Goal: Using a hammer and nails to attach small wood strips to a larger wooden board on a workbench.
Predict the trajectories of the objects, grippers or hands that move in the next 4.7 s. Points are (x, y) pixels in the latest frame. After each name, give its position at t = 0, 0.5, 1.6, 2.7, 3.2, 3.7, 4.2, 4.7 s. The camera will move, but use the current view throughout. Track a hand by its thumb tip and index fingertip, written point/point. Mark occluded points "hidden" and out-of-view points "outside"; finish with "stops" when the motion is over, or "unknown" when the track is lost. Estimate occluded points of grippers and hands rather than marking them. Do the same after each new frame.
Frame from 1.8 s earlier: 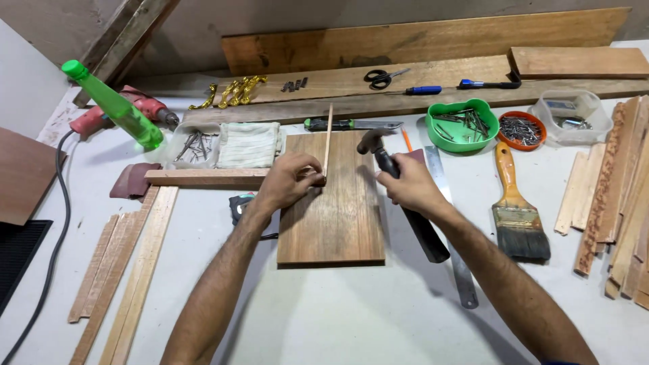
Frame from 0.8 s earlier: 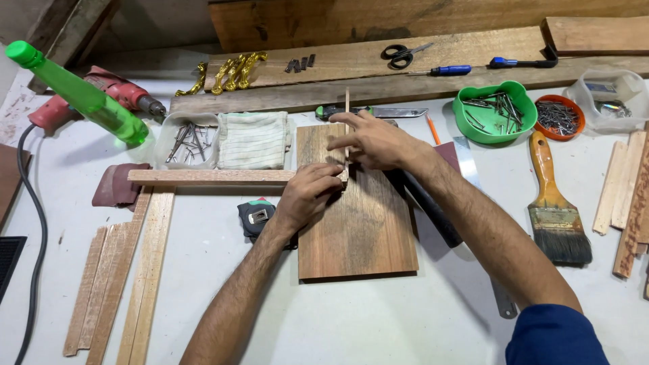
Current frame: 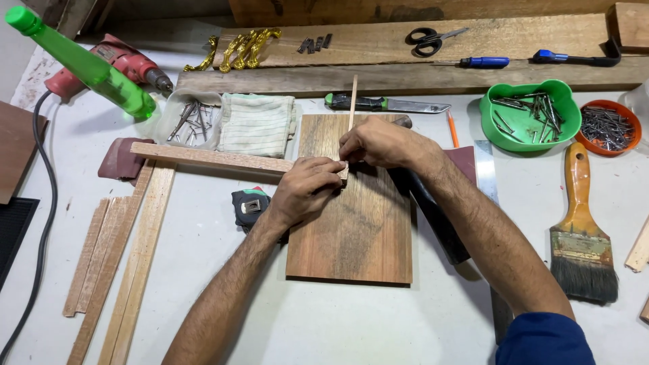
left hand: (339, 190)/(338, 182) (341, 189)/(340, 184) (339, 191)/(339, 184) (341, 173)/(343, 169) (345, 177)/(345, 174) (344, 170)/(344, 169) (345, 176)/(343, 171) (345, 179)/(346, 173)
right hand: (353, 163)/(340, 159) (358, 160)/(342, 158) (355, 180)/(347, 174) (365, 188)/(350, 180) (365, 185)/(350, 180) (366, 182)/(349, 177) (355, 173)/(345, 166) (351, 168)/(340, 157)

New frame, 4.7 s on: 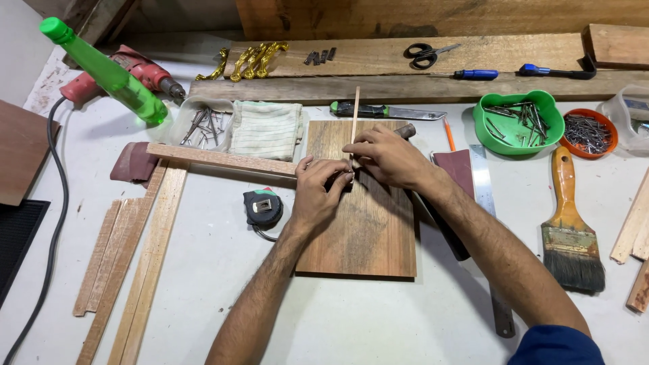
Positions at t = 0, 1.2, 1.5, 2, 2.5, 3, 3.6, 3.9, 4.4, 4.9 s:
right hand: (356, 166)/(345, 156) (364, 157)/(351, 158) (363, 159)/(353, 159) (356, 167)/(348, 161) (356, 177)/(349, 167) (360, 158)/(358, 154) (359, 159)/(357, 155) (359, 161)/(358, 158) (353, 173)/(348, 165) (354, 177)/(348, 166)

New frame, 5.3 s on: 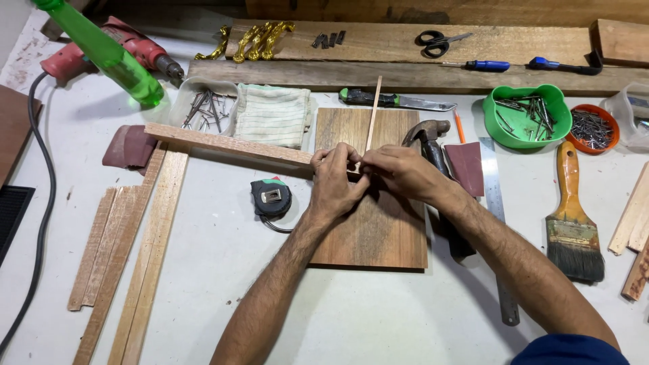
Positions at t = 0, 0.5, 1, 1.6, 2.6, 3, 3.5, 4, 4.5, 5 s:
claw hammer with black handle: (444, 184) (442, 189) (462, 201) (419, 222) (420, 223) (424, 219) (419, 223) (420, 217) (427, 212) (449, 214)
right hand: (369, 175)/(361, 161) (414, 166)/(442, 152) (436, 156)/(436, 157) (391, 188)/(394, 165) (385, 191)/(388, 165) (391, 188)/(395, 162) (387, 193)/(390, 167) (393, 187)/(394, 165) (397, 178)/(400, 154) (407, 186)/(418, 161)

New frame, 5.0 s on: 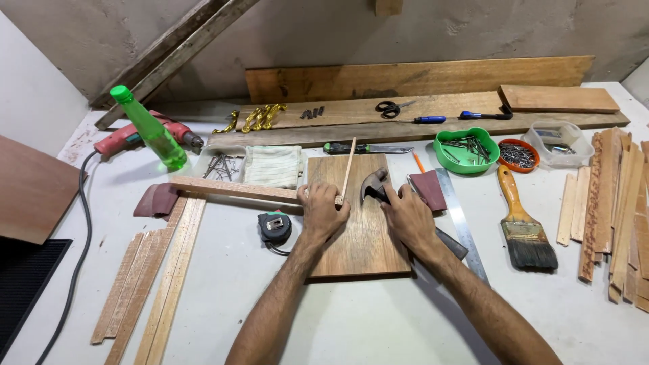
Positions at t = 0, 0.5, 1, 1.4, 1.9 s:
short thin wood strip: (348, 169) (358, 166) (332, 168) (335, 174) (332, 175)
left hand: (345, 201)/(336, 195) (338, 199)/(330, 178) (326, 176)/(320, 153) (326, 179)/(321, 166) (324, 178)/(321, 162)
right hand: (380, 206)/(386, 185) (347, 194)/(344, 164) (332, 187)/(331, 166) (334, 195)/(332, 176) (331, 191)/(330, 172)

